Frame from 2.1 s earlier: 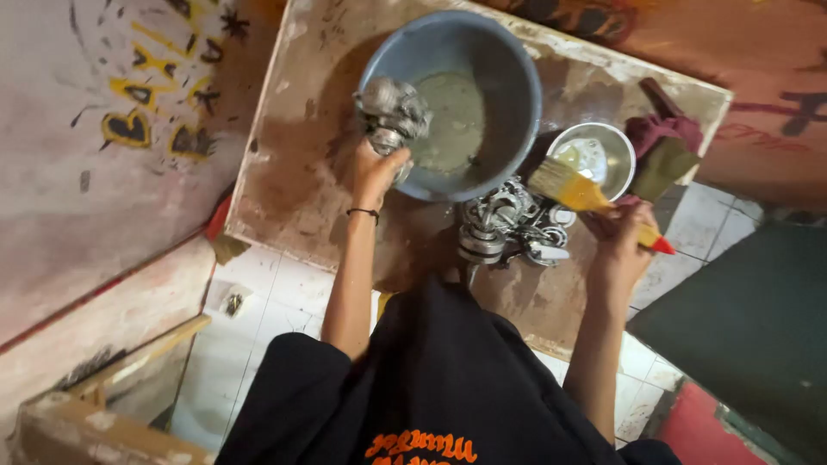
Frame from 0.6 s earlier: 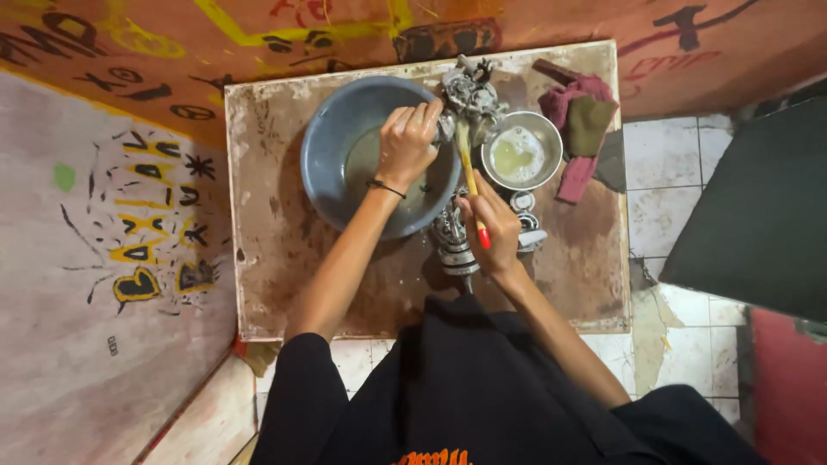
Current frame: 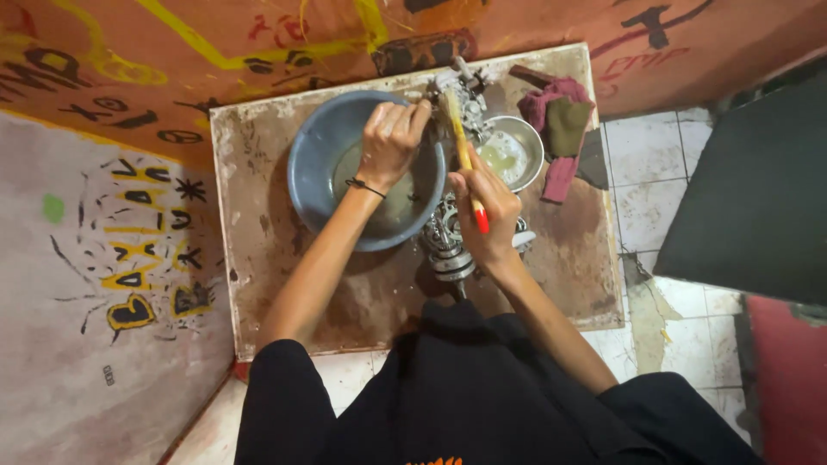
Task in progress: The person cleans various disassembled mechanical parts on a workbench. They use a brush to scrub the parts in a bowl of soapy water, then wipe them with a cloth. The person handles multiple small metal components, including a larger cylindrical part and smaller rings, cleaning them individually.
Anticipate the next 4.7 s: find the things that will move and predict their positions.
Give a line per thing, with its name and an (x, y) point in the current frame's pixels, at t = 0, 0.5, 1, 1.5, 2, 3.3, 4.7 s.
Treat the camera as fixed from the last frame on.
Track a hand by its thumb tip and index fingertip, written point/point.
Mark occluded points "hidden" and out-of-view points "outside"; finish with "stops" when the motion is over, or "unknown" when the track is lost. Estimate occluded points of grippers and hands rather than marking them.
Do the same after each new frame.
metal carburetor: (457, 101) (437, 121) (432, 123) (441, 86) (447, 93) (428, 102) (429, 120)
yellow paintbrush with red tip: (463, 152) (479, 146) (511, 155) (516, 172) (472, 194) (493, 164) (484, 168)
left hand: (418, 118)/(423, 102) (396, 117)/(426, 96) (387, 119)/(411, 94) (386, 95)/(409, 63) (392, 96)/(413, 62) (419, 143)/(440, 133) (431, 150)/(437, 144)
right hand: (456, 177)/(462, 175) (490, 157)/(495, 136) (507, 176)/(509, 171) (522, 193)/(521, 193) (494, 210)/(498, 214) (493, 188)/(505, 185) (488, 207)/(501, 197)

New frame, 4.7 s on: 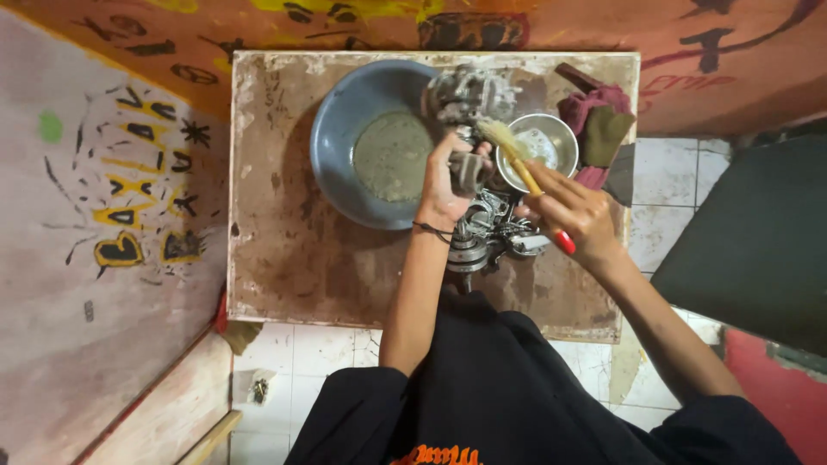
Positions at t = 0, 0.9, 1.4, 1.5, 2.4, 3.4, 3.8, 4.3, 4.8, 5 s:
metal carburetor: (468, 110) (455, 125) (449, 128) (449, 122) (446, 129) (464, 141) (482, 152) (435, 169) (354, 239) (352, 247)
yellow paintbrush with red tip: (521, 171) (489, 157) (511, 170) (510, 156) (486, 186) (539, 190) (582, 158) (581, 211) (524, 186) (474, 178)
left hand: (464, 141)/(471, 135) (453, 149)/(459, 145) (450, 157)/(457, 152) (445, 149)/(451, 164) (473, 164)/(446, 136) (478, 172)/(446, 152) (472, 187)/(446, 145) (438, 203)/(419, 173) (367, 262)/(349, 249) (368, 271)/(348, 259)
right hand: (517, 211)/(533, 203) (493, 196)/(507, 186) (514, 189)/(522, 182) (518, 186)/(532, 182) (508, 208)/(520, 213) (551, 214)/(547, 215) (610, 162)/(592, 178) (617, 216)/(600, 221) (507, 180)/(512, 198) (461, 170)/(481, 182)

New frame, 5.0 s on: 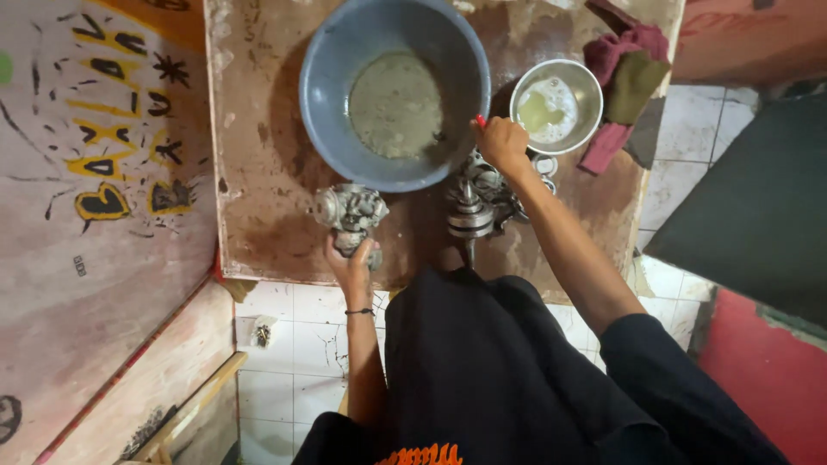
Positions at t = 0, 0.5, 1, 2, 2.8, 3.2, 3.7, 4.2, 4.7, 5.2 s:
metal carburetor: (351, 214) (314, 221) (320, 218) (464, 128) (434, 77) (429, 89) (452, 82) stops
yellow paintbrush with red tip: (488, 134) (409, 125) (446, 107) (546, 196) (615, 197) (586, 229) stops
blue plastic basin: (394, 93) (303, 63) (273, 51) stops
small steel bowl: (556, 106) (556, 106) (556, 106) (556, 106) (556, 106) (556, 106) (555, 98) (557, 41) (565, 28) (565, 28)
metal crankshaft: (470, 220) (470, 220) (470, 220) (470, 220) (470, 220) (470, 220) (469, 211) (458, 204) (440, 192) (406, 182)
left hand: (368, 239)/(347, 224) (352, 248)/(331, 237) (355, 240)/(338, 227) (455, 147)/(448, 140) (422, 105)/(399, 92) (417, 130)/(389, 104) (486, 228)/(441, 183) (469, 221)/(435, 180) (450, 219)/(417, 171) (403, 209)/(375, 183)
right hand: (472, 121)/(493, 135) (379, 90)/(402, 99) (435, 75)/(446, 87) (531, 199)/(527, 190) (648, 228)/(615, 210) (609, 255)/(583, 258) (573, 131)/(566, 140) (570, 73)/(565, 76) (574, 165)/(579, 162) (583, 195)/(583, 191)

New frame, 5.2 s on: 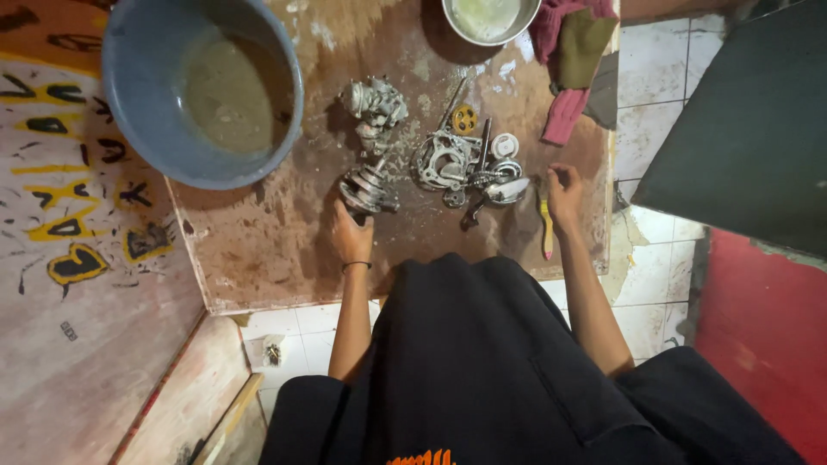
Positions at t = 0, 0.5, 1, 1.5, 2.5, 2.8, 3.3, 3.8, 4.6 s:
metal crankshaft: (366, 190) (381, 193) (385, 165) (380, 157) (373, 144) stops
bunch of small engine parts and rings: (470, 164) (471, 164) (435, 127) (428, 114) stops
olive green cloth: (583, 48) (583, 48) (583, 48) (589, 51) (579, 113) (581, 131) (569, 105) (527, 150) (535, 169)
left hand: (372, 216)/(339, 195) (381, 217)/(367, 213) (392, 188)/(376, 188) (379, 201)/(349, 184) (374, 213)/(345, 200) (369, 212)/(341, 202) (366, 210)/(335, 197) (387, 181)/(370, 159) (455, 192)/(444, 149)
right hand: (551, 171)/(551, 166) (503, 156)/(532, 160) (450, 99)/(468, 94) (575, 71)/(612, 51) (580, 113)/(582, 111) (598, 131)/(589, 122) (592, 104)/(570, 98) (554, 142)/(542, 140) (537, 173)/(543, 162)

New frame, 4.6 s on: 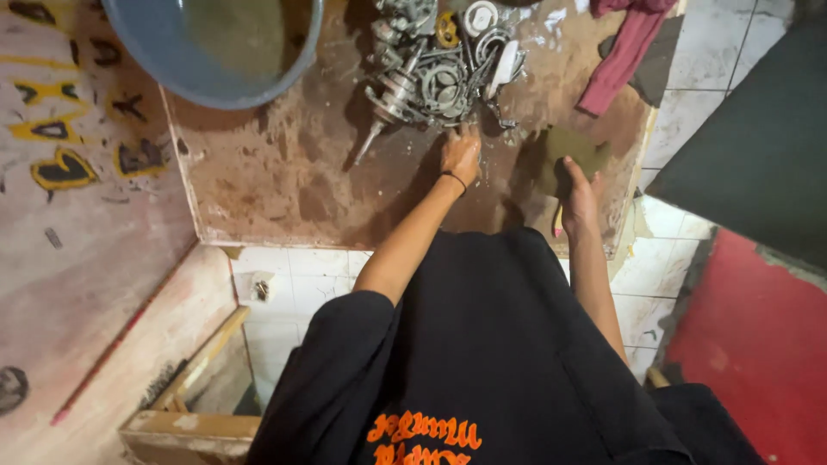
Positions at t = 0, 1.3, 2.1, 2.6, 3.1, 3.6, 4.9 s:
olive green cloth: (569, 158) (561, 158) (568, 167) (534, 82) (589, 86) (507, 95) (578, 126)
small round dark metal gear: hidden (487, 152) (509, 141) (534, 123) (584, 89) hidden (572, 123)
left hand: (475, 166)/(471, 118) (489, 156)/(488, 147) (510, 147)/(504, 141) (498, 58)/(523, 39) (420, 28)/outside (460, 10)/outside (541, 126)/(531, 82)
right hand: (567, 160)/(575, 149) (560, 161)/(567, 149) (572, 169)/(588, 167) (514, 133)/(521, 89) (600, 102)/(586, 90) (498, 123)/(509, 90) (598, 115)/(579, 115)

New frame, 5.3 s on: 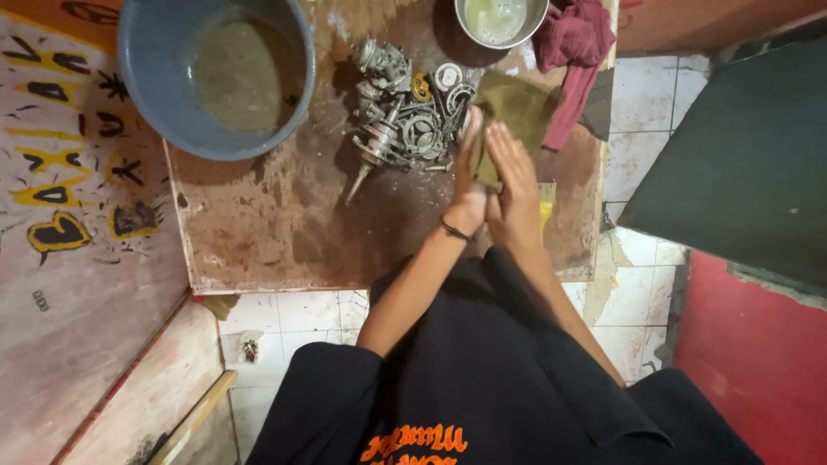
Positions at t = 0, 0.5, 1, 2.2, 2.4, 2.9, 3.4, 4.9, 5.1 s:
olive green cloth: (512, 123) (537, 136) (487, 105) (480, 108) (497, 108) (495, 157) (495, 137) (472, 144) (466, 150)
small round dark metal gear: (502, 140) (468, 128) hidden (449, 99) (481, 84) (484, 91) (487, 98) hidden hidden
left hand: (476, 134)/(484, 110) (425, 76)/(480, 79) (419, 60)/(475, 50) (406, 48)/(468, 45) (459, 106)/(489, 33) (468, 88)/(497, 91) (439, 88)/(498, 97) (445, 98)/(470, 90) (446, 105)/(489, 88)
right hand: (502, 176)/(493, 136) (581, 133)/(549, 109) (467, 151)/(463, 121) (464, 156)/(455, 110) (501, 144)/(489, 89) (495, 159)/(486, 146) (501, 162)/(498, 105) (466, 190)/(462, 170) (465, 184)/(459, 160)

